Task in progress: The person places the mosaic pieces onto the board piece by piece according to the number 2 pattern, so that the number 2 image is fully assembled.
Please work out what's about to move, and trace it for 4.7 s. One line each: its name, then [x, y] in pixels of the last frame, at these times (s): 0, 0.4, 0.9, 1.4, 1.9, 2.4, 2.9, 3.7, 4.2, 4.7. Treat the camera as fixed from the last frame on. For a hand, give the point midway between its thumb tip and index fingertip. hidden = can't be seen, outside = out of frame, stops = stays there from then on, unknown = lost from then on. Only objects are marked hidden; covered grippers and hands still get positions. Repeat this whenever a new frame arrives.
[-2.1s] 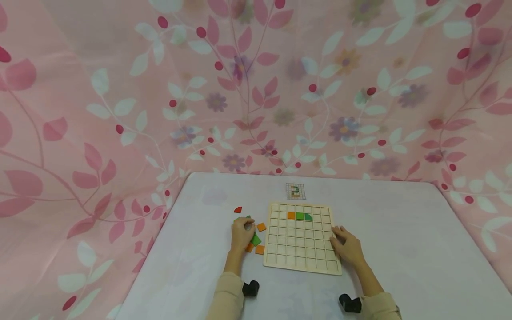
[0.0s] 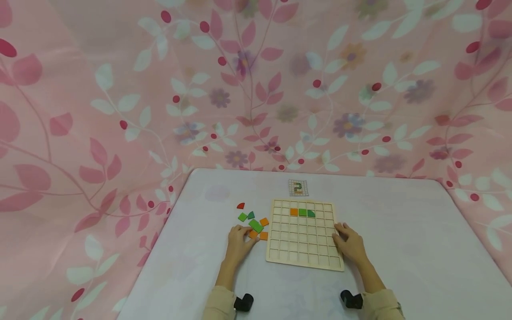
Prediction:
dark green quarter-circle tile: [251, 215] [250, 211] [250, 212] [249, 208] [248, 207] [247, 200] stops
light green square tile: [254, 224] [256, 216] [257, 215] [255, 206] [255, 204] [255, 204] [258, 203] [262, 199] stops
light green square tile: [258, 228] [261, 220] [261, 220] [258, 211] stops
orange square tile: [264, 222] [266, 214] stops
orange square tile: [253, 235] [251, 221] [252, 221] [251, 217] [249, 213] [250, 207] [251, 206] [255, 203] stops
orange square tile: [264, 236] [264, 235] [264, 235] [259, 221] stops
left hand: [254, 235] [251, 222] [261, 238] [259, 220] [246, 213] [250, 207] [252, 209] [245, 202] [240, 204] [240, 205]

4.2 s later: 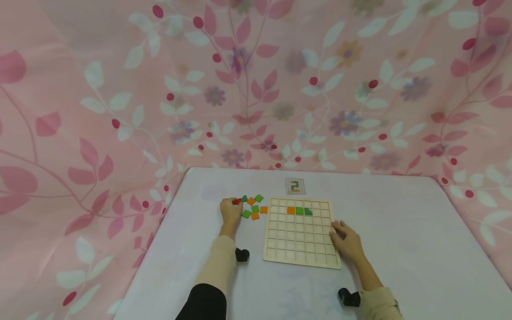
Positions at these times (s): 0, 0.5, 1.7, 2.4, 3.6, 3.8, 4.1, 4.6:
light green square tile: [258, 198] [258, 198] [259, 198] [273, 204] [309, 219] stops
left hand: [237, 203] [237, 204] [257, 200] [272, 207] [309, 219] [307, 219] [298, 215] [245, 203]

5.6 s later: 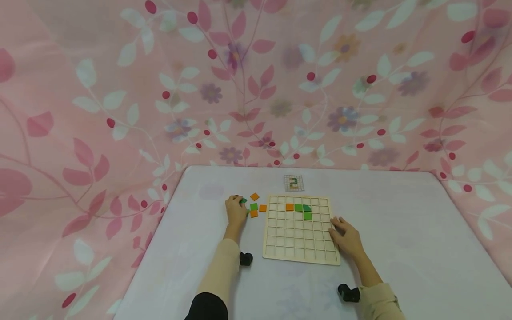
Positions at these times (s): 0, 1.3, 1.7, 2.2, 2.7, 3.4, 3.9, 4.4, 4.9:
dark green quarter-circle tile: [243, 200] [240, 202] [244, 203] [297, 220] [309, 224] stops
left hand: [240, 201] [237, 205] [244, 207] [294, 223] [307, 225] [308, 225] [304, 219] [253, 207] [252, 208]

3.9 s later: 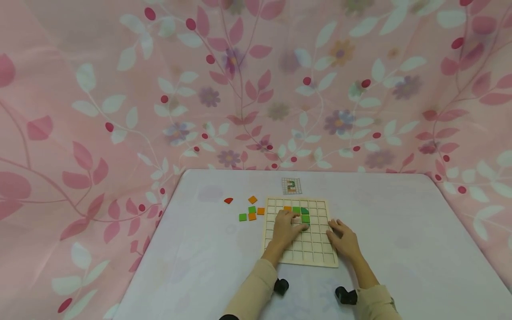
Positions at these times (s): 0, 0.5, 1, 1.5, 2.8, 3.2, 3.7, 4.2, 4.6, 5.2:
light green square tile: [252, 210] [252, 210] [253, 210] [248, 210] [297, 228] stops
left hand: [301, 221] [252, 209] [251, 210] [247, 212] [295, 230] [295, 227] [281, 218] [230, 204] [229, 202] [233, 205]

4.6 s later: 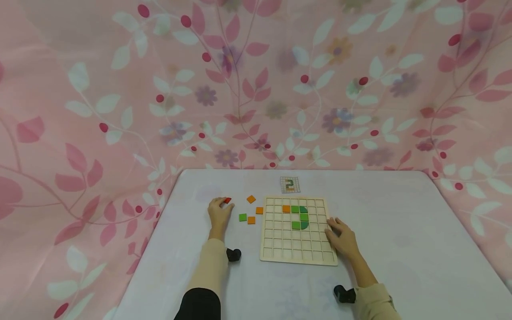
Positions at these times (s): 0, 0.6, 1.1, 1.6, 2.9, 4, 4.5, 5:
red quarter-circle tile: [227, 200] [233, 204] [240, 213] stops
left hand: [228, 202] [232, 205] [234, 213] stops

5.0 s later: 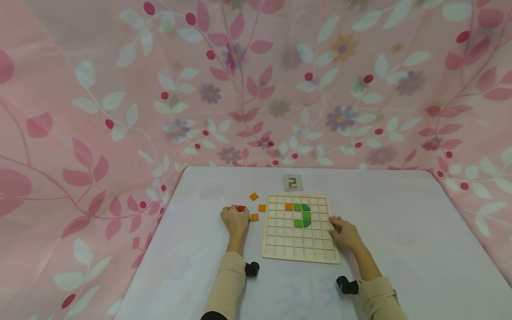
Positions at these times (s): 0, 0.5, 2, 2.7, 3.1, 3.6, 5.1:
red quarter-circle tile: [241, 209] [239, 209] [289, 222] stops
left hand: [240, 209] [240, 209] [290, 224] [289, 223] [290, 224] [291, 224] [245, 222]

